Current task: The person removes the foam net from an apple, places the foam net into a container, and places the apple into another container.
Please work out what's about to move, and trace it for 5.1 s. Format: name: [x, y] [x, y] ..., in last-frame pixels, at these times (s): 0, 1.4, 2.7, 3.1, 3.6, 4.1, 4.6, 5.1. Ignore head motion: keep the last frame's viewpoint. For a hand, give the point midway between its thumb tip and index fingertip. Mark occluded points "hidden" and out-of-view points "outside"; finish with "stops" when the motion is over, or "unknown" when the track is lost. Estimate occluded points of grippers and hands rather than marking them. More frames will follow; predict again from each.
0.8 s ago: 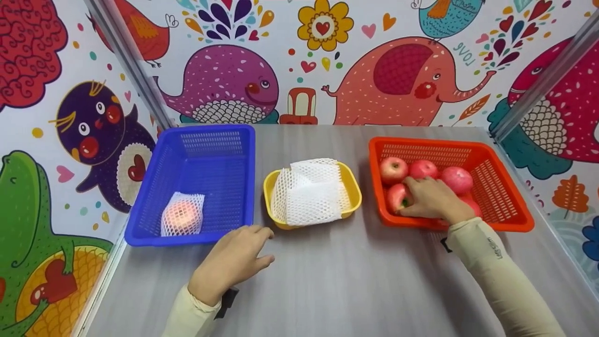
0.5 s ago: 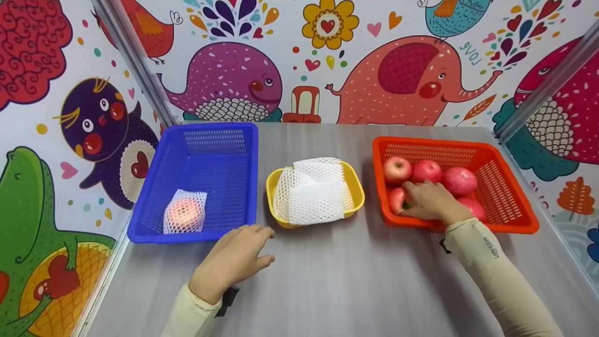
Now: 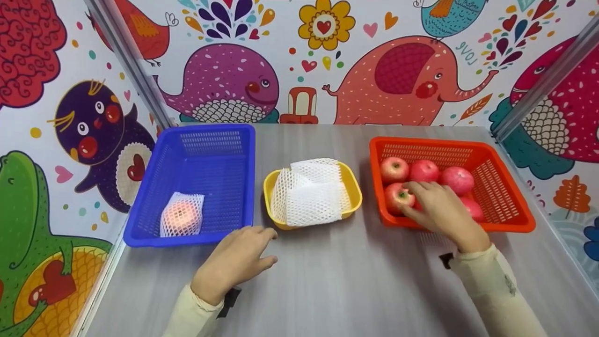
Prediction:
red-yellow apple: [181, 216] [184, 213] [249, 204] [297, 241] [323, 270] [322, 270] [327, 264] [339, 261]
white foam net: [182, 214] [186, 214] [254, 202] [302, 241] [327, 269] [326, 270] [332, 264] [341, 260]
left hand: [275, 255] [183, 215] [251, 208] [295, 244] [318, 273] [319, 277] [327, 269] [340, 263]
right hand: [401, 204] [380, 249] [378, 255] [377, 258] [377, 263] [373, 264] [365, 268] [351, 268]

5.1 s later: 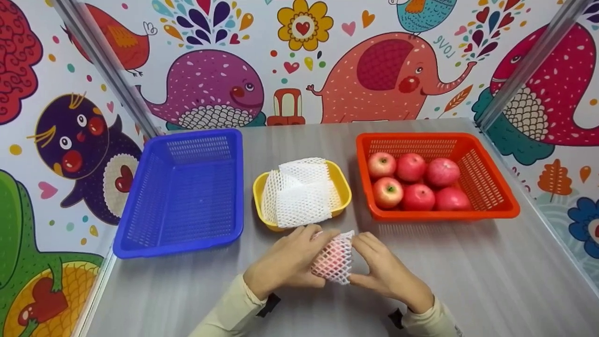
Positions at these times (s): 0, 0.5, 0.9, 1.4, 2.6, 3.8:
red-yellow apple: [328, 258] [341, 255] [353, 252] [366, 251] [367, 252] [435, 189]
white foam net: [332, 257] [339, 256] [339, 252] [306, 175] stops
left hand: [332, 260] [325, 256] [307, 256] [280, 186] [282, 207] [278, 251]
right hand: [343, 264] [344, 264] [357, 255] [367, 255] [368, 257] [428, 199]

